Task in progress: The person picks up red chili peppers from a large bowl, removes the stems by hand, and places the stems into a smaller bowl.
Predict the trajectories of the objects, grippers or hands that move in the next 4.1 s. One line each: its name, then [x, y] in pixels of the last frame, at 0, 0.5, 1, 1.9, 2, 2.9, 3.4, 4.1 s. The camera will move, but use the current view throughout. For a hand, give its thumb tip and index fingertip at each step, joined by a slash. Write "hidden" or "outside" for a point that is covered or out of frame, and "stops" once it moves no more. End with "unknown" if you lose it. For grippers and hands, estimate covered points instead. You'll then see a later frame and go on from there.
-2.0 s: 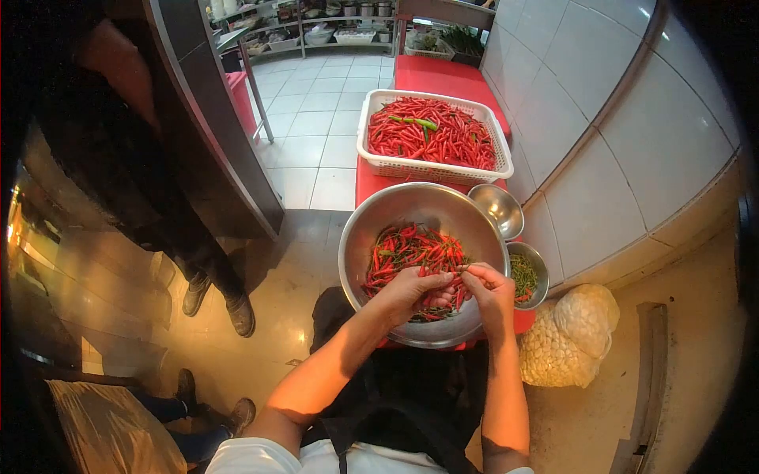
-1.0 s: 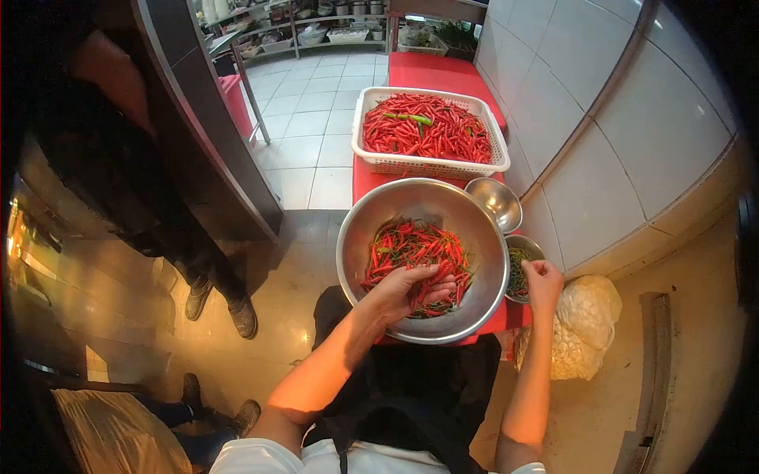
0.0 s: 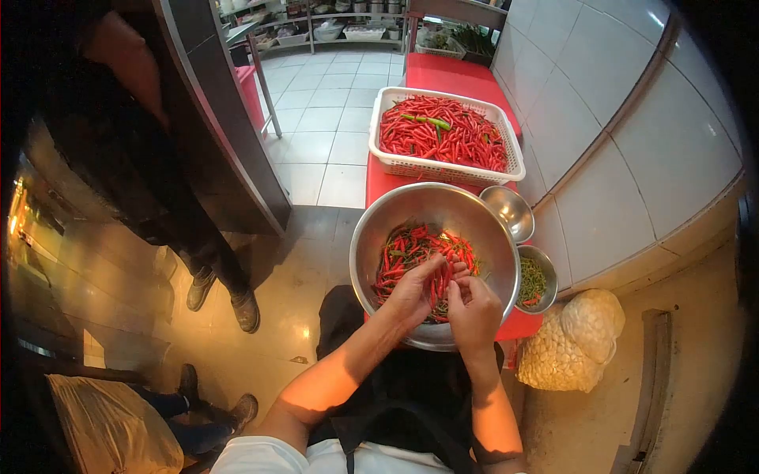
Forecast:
bunch of red chili peppers: [439, 282] [444, 283] [444, 287] [444, 295] [445, 295] [448, 300] [423, 279] [411, 269]
left hand: [437, 255]/[454, 258] [454, 280]/[457, 274] [456, 284]/[461, 279] [452, 283]/[460, 283] [452, 282]/[459, 283] [452, 283]/[464, 285] [427, 263]/[440, 262] [411, 251]/[424, 250]
right hand: [455, 284]/[459, 285] [469, 271]/[469, 277] [474, 277]/[466, 279] [460, 274]/[458, 273] [460, 276]/[459, 275] [474, 266]/[466, 269] [494, 273]/[501, 266] [441, 316]/[443, 308]

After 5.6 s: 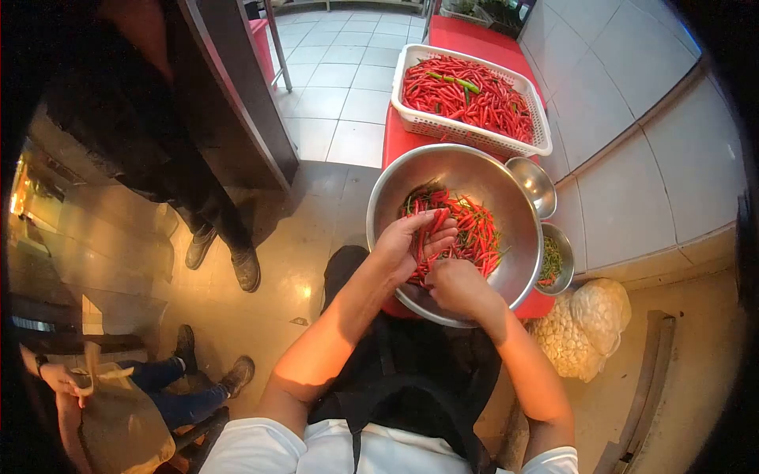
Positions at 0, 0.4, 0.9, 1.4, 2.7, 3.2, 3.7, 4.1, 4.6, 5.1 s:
bunch of red chili peppers: [429, 233] [424, 229] [425, 226] [429, 236] [431, 230] [429, 241] [448, 241] [438, 254] [463, 267] [466, 270]
left hand: [428, 212]/[444, 213] [422, 208]/[442, 209] [422, 208]/[441, 207] [429, 227]/[443, 218] [443, 240]/[445, 214] [433, 215]/[448, 205] [454, 230]/[472, 226] [450, 233]/[462, 229] [476, 244]/[484, 258] [473, 240]/[483, 261]
right hand: [434, 288]/[434, 287] [438, 287]/[435, 283] [480, 253]/[477, 253] [527, 146]/[516, 146] [480, 228]/[472, 231] [462, 226]/[464, 220] [461, 258]/[465, 252] [491, 291]/[488, 287] [481, 260]/[473, 259] [480, 261]/[475, 258]

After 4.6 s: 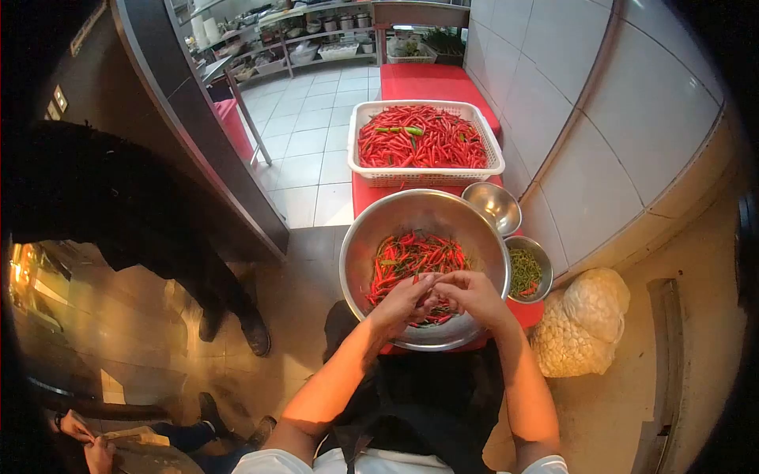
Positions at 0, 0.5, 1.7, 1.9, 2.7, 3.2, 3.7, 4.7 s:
bunch of red chili peppers: [425, 296] [430, 299] [425, 294] [424, 292] [428, 295] [423, 303] [425, 302] [416, 280]
left hand: [431, 274]/[444, 285] [430, 272]/[446, 288] [431, 293]/[436, 292] [430, 293]/[434, 292] [436, 297]/[438, 304] [431, 304]/[432, 314] [430, 306]/[430, 316] [418, 273]/[425, 269]
right hand: [438, 287]/[435, 288] [439, 288]/[436, 287] [447, 282]/[447, 277] [441, 289]/[440, 285] [445, 290]/[443, 287] [451, 282]/[454, 269] [438, 299]/[436, 291] [493, 289]/[496, 282]

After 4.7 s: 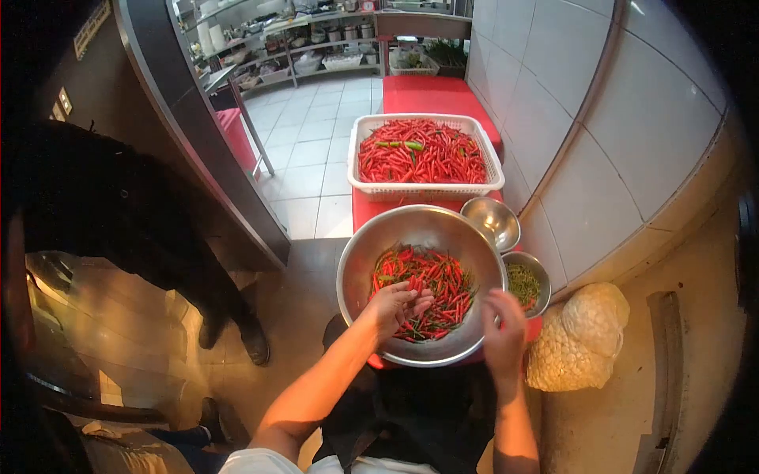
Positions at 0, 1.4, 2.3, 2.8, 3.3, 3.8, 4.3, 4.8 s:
bunch of red chili peppers: hidden hidden [399, 298] [419, 312] [415, 310] [424, 306] [414, 300] [429, 309]
left hand: [415, 289]/[422, 285] [384, 290]/[386, 283] [406, 305]/[412, 290] [412, 298]/[419, 288] [414, 297]/[425, 290] [424, 308]/[426, 290] [419, 301]/[419, 285] [432, 298]/[439, 297]
right hand: [488, 307]/[492, 300] [409, 329]/[412, 326] [463, 317]/[462, 308] [442, 315]/[444, 308] [429, 315]/[429, 304] [447, 307]/[446, 299] [454, 305]/[456, 295] [443, 306]/[443, 301]

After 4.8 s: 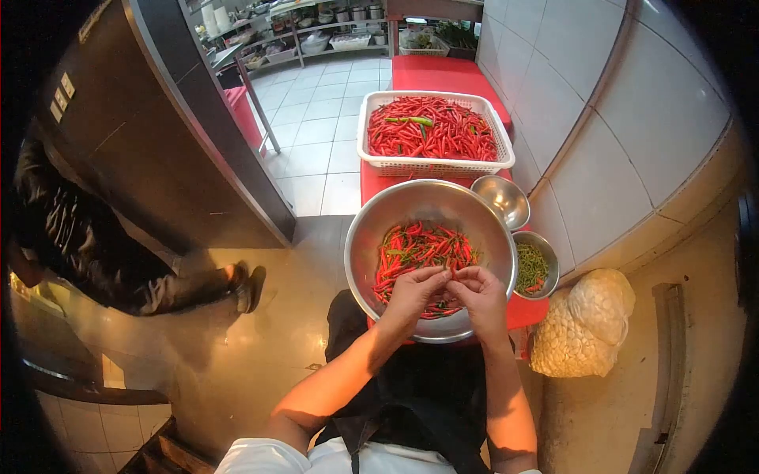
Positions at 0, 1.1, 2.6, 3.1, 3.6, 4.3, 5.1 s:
bunch of red chili peppers: [439, 282] [431, 290] [439, 293] [424, 273] hidden hidden hidden
left hand: [443, 271]/[450, 271] [437, 284]/[441, 281] [442, 295]/[448, 292] [422, 257]/[432, 257] [458, 161]/[452, 157] [587, 389]/[608, 372] [390, 278]/[390, 275]
right hand: [454, 280]/[454, 274] [467, 283]/[461, 285] [478, 278]/[472, 277] [542, 270]/[544, 267] [538, 303]/[538, 301] [499, 300]/[499, 294] [457, 287]/[457, 285]

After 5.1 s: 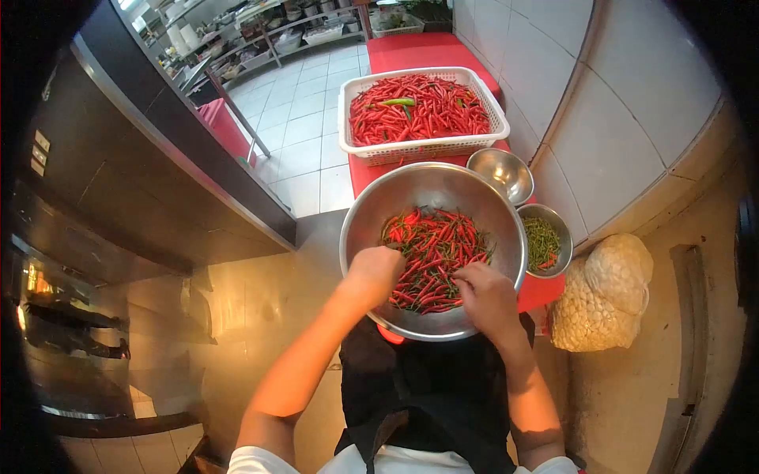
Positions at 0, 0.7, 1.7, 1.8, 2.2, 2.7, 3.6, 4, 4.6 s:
bunch of red chili peppers: hidden hidden [426, 274] [426, 274] [431, 282] [438, 285] [427, 276] [426, 278] [434, 272]
left hand: [392, 276]/[391, 273] [411, 277]/[404, 272] [431, 280]/[429, 285] [432, 280]/[426, 282] [437, 284]/[431, 284] [444, 290]/[441, 288] [416, 249]/[435, 255] [409, 252]/[424, 255] [439, 272]/[445, 269]
right hand: [463, 280]/[462, 276] [454, 282]/[456, 280] [440, 272]/[440, 269] [443, 273]/[445, 267] [455, 264]/[454, 264] [460, 269]/[457, 274] [463, 267]/[456, 272] [448, 270]/[446, 273] [473, 262]/[468, 268]

